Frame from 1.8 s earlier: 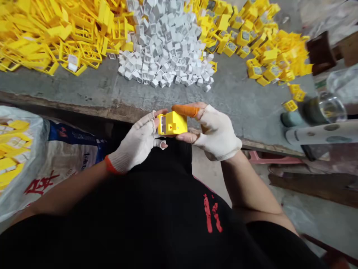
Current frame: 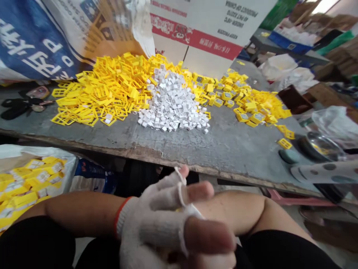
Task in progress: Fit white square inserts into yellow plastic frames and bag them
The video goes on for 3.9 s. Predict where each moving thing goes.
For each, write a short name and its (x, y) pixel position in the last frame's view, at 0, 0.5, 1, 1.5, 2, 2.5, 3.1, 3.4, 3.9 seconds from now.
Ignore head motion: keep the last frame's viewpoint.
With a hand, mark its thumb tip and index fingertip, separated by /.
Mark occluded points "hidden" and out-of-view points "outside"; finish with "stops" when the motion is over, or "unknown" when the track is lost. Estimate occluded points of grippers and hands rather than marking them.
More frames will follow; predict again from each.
yellow four-pane plastic frame: (208, 116) (208, 116) (212, 117) (174, 154) (177, 156) (176, 159) (173, 153) (180, 154) (179, 160)
white square insert: hidden hidden hidden (209, 128) (199, 143) (179, 156) (177, 150) (182, 151) hidden
white square insert: hidden hidden hidden hidden hidden hidden (208, 128) (201, 144) (181, 163)

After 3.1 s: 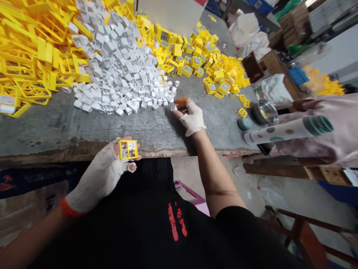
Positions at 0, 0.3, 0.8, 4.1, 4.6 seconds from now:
yellow four-pane plastic frame: (128, 149) (138, 147) (138, 156) (127, 151) (131, 153)
white square insert: (173, 108) (163, 131) (136, 162) (131, 156) hidden
yellow plastic box housing: hidden hidden hidden (171, 127) (145, 148)
left hand: (128, 144)/(129, 141) (134, 144)/(135, 139) (135, 153)/(134, 147) (127, 152)/(127, 145) (121, 150)/(125, 149)
right hand: (171, 111)/(171, 105) (161, 136)/(161, 130) (137, 167)/(131, 160) (181, 130)/(177, 120) (140, 160)/(138, 132)

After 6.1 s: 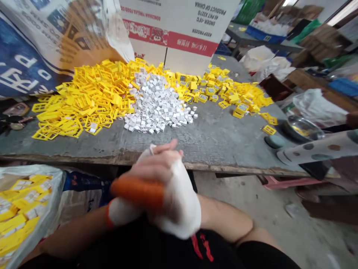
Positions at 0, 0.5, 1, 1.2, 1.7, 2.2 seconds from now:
yellow four-pane plastic frame: hidden hidden hidden (134, 139) (140, 129) (144, 136)

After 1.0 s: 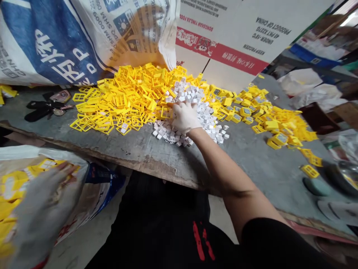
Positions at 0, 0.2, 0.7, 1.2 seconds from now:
yellow four-pane plastic frame: hidden (163, 147) (169, 137) (171, 144)
left hand: (93, 172)/(95, 164) (159, 162)/(155, 146) (174, 141)/(166, 128) (172, 148)/(173, 136)
right hand: (171, 118)/(167, 109) (166, 151)/(162, 139) (186, 119)/(190, 103) (187, 108)/(191, 93)

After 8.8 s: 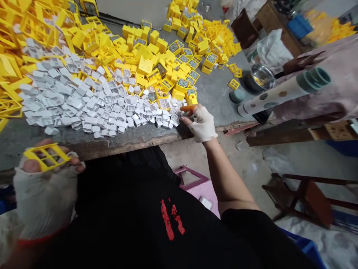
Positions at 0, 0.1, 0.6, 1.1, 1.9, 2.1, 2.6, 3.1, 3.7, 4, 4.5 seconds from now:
yellow four-pane plastic frame: hidden (78, 159) (132, 149) (143, 162) (148, 153) (148, 153) (149, 152) (147, 159) (148, 155) (148, 162) (148, 175)
white square insert: hidden hidden (172, 110) (146, 157) (150, 150) (151, 149) (150, 148) (151, 156) (151, 152) hidden hidden
white square insert: hidden hidden hidden hidden (175, 129) (177, 126) (162, 147) (151, 163) (152, 158) hidden hidden
white square insert: hidden hidden hidden hidden hidden hidden hidden hidden (181, 122) (149, 161) hidden
right hand: (181, 116)/(178, 109) (177, 116)/(177, 108) (167, 118)/(169, 112) (146, 159)/(142, 157) (177, 133)/(177, 130) (176, 133)/(179, 128) (164, 149)/(163, 143) (163, 166)/(156, 157) (179, 124)/(181, 122) (152, 167)/(146, 162) (147, 184)/(139, 175)

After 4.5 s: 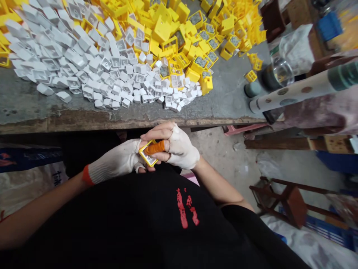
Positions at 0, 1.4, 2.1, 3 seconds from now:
yellow four-pane plastic frame: (149, 153) (147, 139) (151, 132) (139, 139)
white square insert: hidden (151, 136) (155, 129) hidden
white square insert: hidden (150, 144) (153, 137) hidden
white square insert: hidden (143, 142) (146, 134) hidden
yellow plastic box housing: (207, 83) (207, 83) (210, 101) (149, 137)
left hand: (153, 143)/(153, 147) (146, 135)/(148, 131) (151, 128)/(152, 126) (145, 136)/(147, 127)
right hand: (148, 161)/(139, 152) (164, 123)/(157, 117) (213, 98)/(208, 93) (149, 151)/(139, 130)

